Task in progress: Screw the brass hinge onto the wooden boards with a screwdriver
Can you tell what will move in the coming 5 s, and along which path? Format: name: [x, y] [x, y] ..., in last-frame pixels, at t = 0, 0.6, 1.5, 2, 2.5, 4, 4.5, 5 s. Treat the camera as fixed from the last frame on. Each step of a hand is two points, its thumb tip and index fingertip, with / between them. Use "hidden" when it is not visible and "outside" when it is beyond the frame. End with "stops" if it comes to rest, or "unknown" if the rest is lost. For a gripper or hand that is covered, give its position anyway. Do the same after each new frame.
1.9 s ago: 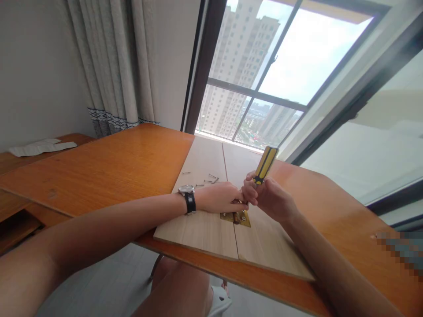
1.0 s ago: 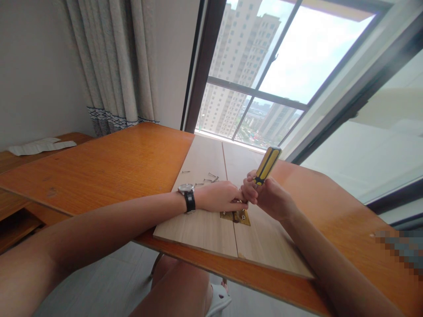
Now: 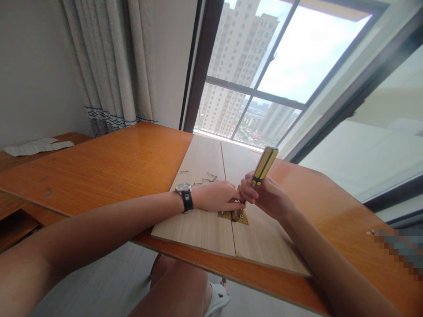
right hand: [262, 177]/[247, 185] [260, 177]/[248, 188] [260, 178]/[249, 195] [260, 181]/[242, 186] [260, 182]/[245, 186] [259, 180]/[243, 187] stops

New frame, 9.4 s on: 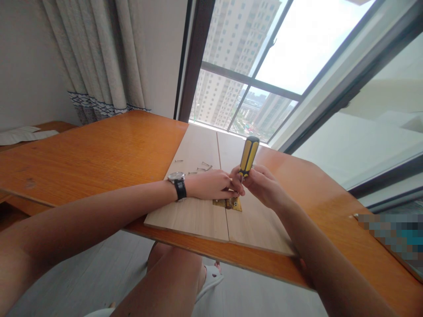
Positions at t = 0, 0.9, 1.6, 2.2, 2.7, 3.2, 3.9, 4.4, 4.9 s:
right hand: [250, 171]/[234, 179] [249, 170]/[234, 182] [248, 171]/[233, 181] [248, 171]/[239, 189] [247, 171]/[233, 187] stops

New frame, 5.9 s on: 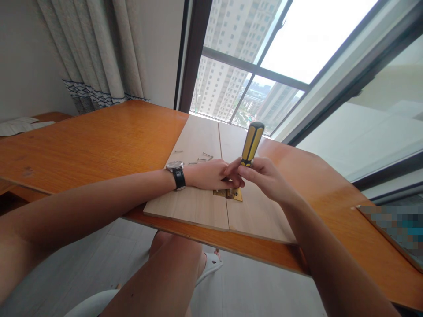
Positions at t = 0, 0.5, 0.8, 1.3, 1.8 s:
right hand: [237, 169]/[227, 179] [237, 171]/[227, 178] [237, 170]/[227, 178] [243, 168]/[230, 173] [248, 163]/[239, 162]

